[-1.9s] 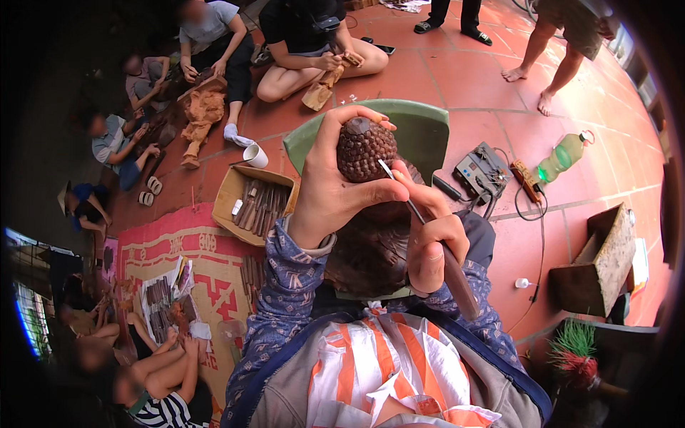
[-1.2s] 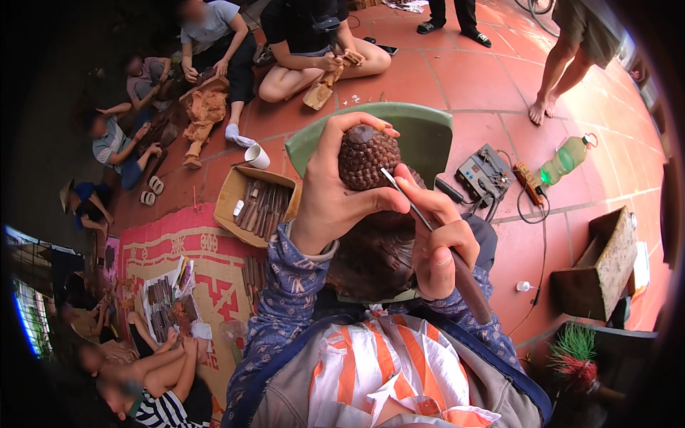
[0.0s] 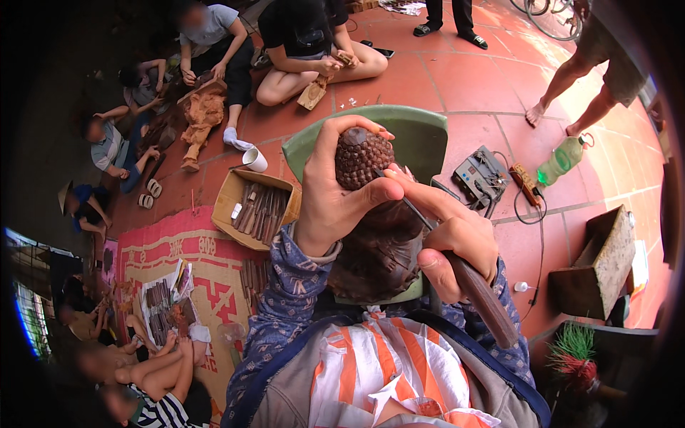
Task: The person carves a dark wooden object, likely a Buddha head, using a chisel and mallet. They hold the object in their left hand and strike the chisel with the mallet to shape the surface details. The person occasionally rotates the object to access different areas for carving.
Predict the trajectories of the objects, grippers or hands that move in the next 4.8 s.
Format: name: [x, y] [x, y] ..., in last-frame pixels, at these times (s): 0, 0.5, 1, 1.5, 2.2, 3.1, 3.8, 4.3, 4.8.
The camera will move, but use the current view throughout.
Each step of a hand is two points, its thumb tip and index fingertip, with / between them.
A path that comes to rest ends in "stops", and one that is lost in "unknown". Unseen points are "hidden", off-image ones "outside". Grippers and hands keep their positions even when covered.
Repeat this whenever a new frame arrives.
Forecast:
wooden-handled chisel: [446, 248] [466, 229] [441, 244] [422, 249] [428, 248] [435, 256] [437, 262] [442, 263] [447, 258]
left hand: [405, 197]/[369, 126] [409, 211]/[372, 126] [401, 217]/[364, 125] [401, 209]/[366, 125] [399, 210]/[365, 126] [400, 206]/[365, 123] [400, 205]/[367, 126] [403, 204]/[368, 125] [401, 209]/[367, 125]
right hand: [413, 252]/[431, 247] [474, 232]/[443, 227] [443, 250]/[414, 248] [440, 262]/[400, 251] [439, 279]/[409, 247] [424, 273]/[408, 253] [422, 266]/[409, 253] [408, 256]/[410, 248] [420, 260]/[421, 246]

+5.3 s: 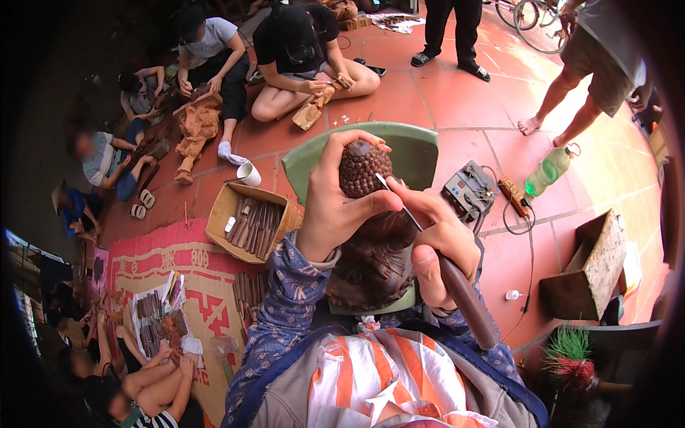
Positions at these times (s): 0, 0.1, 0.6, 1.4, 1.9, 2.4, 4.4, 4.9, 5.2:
wooden-handled chisel: [440, 255] [446, 252] [461, 247] [410, 312] [299, 259] [154, 218] hidden hidden hidden
left hand: [403, 212]/[369, 138] [405, 211]/[370, 139] [410, 202]/[374, 139] [394, 349]/[414, 306] [302, 280]/[310, 251] [204, 244]/[185, 224] unknown
right hand: [412, 251]/[412, 246] [416, 246]/[414, 244] [430, 232]/[423, 234] [377, 319]/[380, 312] [402, 283]/[417, 281] [455, 226]/[458, 222] unknown

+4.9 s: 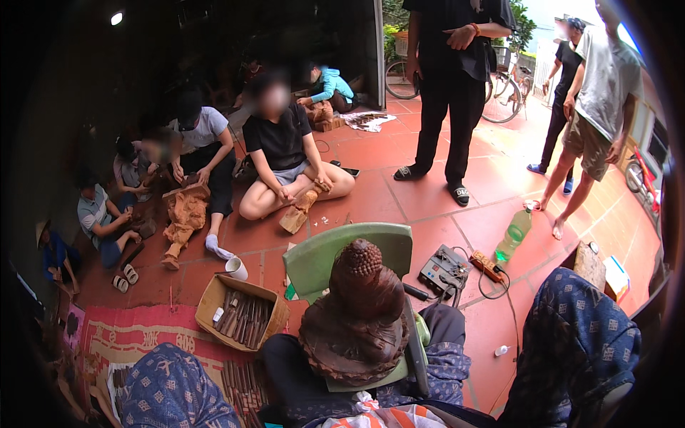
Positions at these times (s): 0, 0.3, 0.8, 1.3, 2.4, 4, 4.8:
wooden-handled chisel: hidden hidden [302, 317] [439, 345] [370, 360] [416, 329] [431, 321]
dark wooden mallet: [415, 348] [415, 348] [409, 330] [407, 317] [478, 305] [508, 328] [540, 323]

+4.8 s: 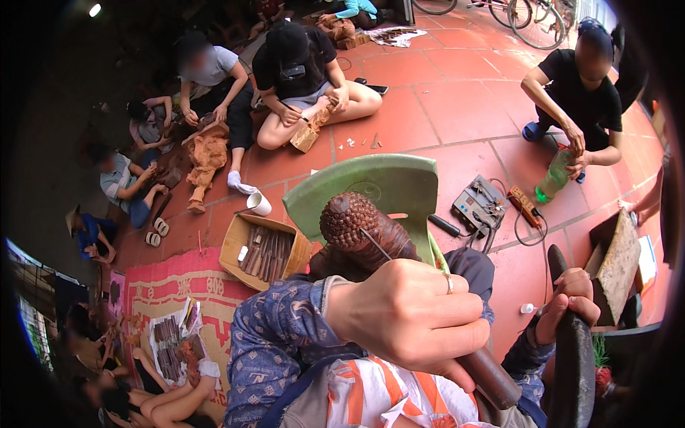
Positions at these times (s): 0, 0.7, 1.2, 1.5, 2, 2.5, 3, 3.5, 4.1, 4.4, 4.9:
wooden-handled chisel: [439, 319] [456, 308] [459, 276] [460, 270] [457, 274] [464, 252] [463, 239] [457, 237] [474, 260] [469, 250] [465, 248]
dark wooden mallet: [570, 340] [564, 338] [553, 300] [556, 296] [544, 290] [569, 273] [569, 248] [550, 244] [575, 276] [571, 261] [573, 260]
left hand: [462, 375]/[470, 323] [478, 349]/[509, 320] [495, 312]/[516, 268] [499, 307]/[518, 259] [494, 314]/[513, 266] [504, 286]/[512, 240] [508, 264]/[508, 228] [505, 262]/[501, 232] [518, 294]/[533, 249] [520, 282]/[530, 234] [510, 277]/[520, 232]
right hand: [557, 291]/[573, 294] [540, 289]/[552, 293] [504, 270]/[515, 273] [504, 271]/[515, 275] [496, 268]/[506, 271] [512, 259]/[520, 263] [509, 257]/[519, 242] [504, 259]/[511, 238] [510, 265]/[514, 259] [520, 262]/[520, 254] [520, 262]/[519, 251]

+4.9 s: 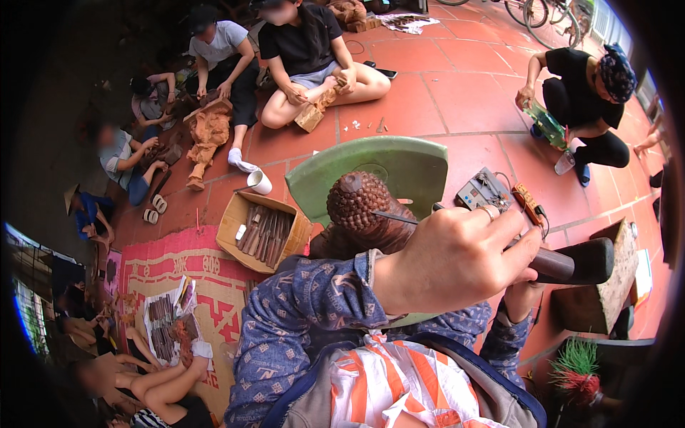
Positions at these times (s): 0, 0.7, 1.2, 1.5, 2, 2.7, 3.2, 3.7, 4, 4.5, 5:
wooden-handled chisel: [476, 241] [483, 226] [497, 215] [498, 212] [475, 235] [500, 239] [505, 231] [497, 240] [479, 264] [497, 252] [509, 254]
dark wooden mallet: [578, 263] [586, 249] [605, 232] [611, 233] [608, 239] [624, 267] [637, 258] [629, 260] [603, 265] [623, 276] [638, 283]
left hand: [520, 275]/[534, 229] [526, 256]/[543, 205] [547, 244]/[552, 185] [545, 243]/[551, 183] [515, 253]/[542, 225] [540, 273]/[560, 214] [553, 274]/[569, 199] [533, 282]/[557, 230] [497, 292]/[516, 271] [534, 293]/[565, 234] [537, 306]/[565, 236]
right hand: [526, 260]/[525, 248] [528, 253]/[543, 232] [560, 229]/[571, 214] [561, 233]/[571, 216] [559, 235]/[570, 234] [558, 250]/[573, 241] [586, 249]/[611, 224] [580, 245]/[595, 240] [561, 251]/[572, 253] [564, 261]/[574, 252] [584, 251]/[596, 246]

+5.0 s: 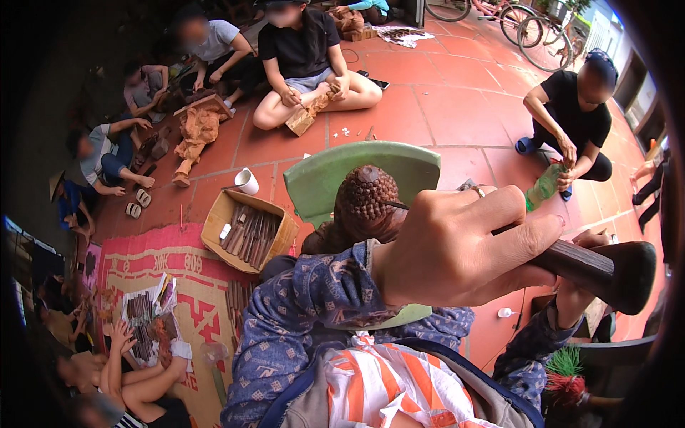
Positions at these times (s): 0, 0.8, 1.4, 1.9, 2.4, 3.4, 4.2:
wooden-handled chisel: [503, 240] [470, 264] [470, 279] [462, 319] [448, 309] [441, 316] [439, 314]
dark wooden mallet: [618, 273] [503, 314] [492, 306] [500, 296] [491, 287] [484, 289] [479, 287]
left hand: [529, 286]/[551, 222] [480, 288]/[480, 264] [478, 310]/[478, 277] [471, 345]/[496, 299] [459, 328]/[487, 293] [453, 336]/[479, 303] [454, 335]/[476, 301]
right hand: [564, 247]/[575, 243] [448, 312]/[462, 308] [443, 310]/[458, 304] [447, 299]/[461, 299] [441, 303]/[455, 298] [444, 310]/[452, 299] [446, 301]/[453, 293]

